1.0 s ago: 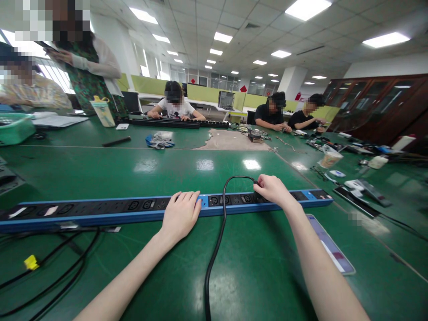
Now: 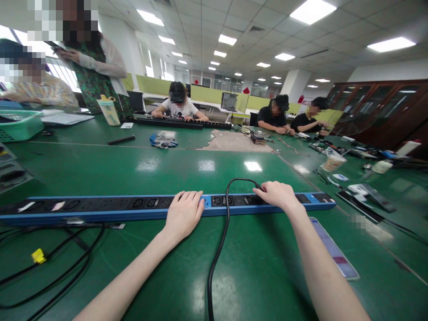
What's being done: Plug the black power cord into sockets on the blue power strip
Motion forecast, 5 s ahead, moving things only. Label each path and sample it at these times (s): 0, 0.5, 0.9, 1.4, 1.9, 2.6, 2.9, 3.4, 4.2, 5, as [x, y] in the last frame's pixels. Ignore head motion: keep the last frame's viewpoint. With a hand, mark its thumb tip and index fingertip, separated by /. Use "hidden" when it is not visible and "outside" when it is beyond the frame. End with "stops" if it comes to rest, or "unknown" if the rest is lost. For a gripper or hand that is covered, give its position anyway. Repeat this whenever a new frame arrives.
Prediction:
black power cord: [225, 232] [224, 231] [224, 231] [224, 231] [224, 229] [226, 226] [227, 225] [226, 224] [226, 224] [251, 225]
right hand: [254, 187]/[265, 194] [257, 188]/[266, 197] [256, 191]/[265, 197] [257, 191]/[265, 198] [257, 191]/[265, 198] [256, 185]/[263, 191] [256, 185]/[262, 192] [256, 185]/[262, 192] [256, 186]/[264, 191] [296, 179]/[297, 187]

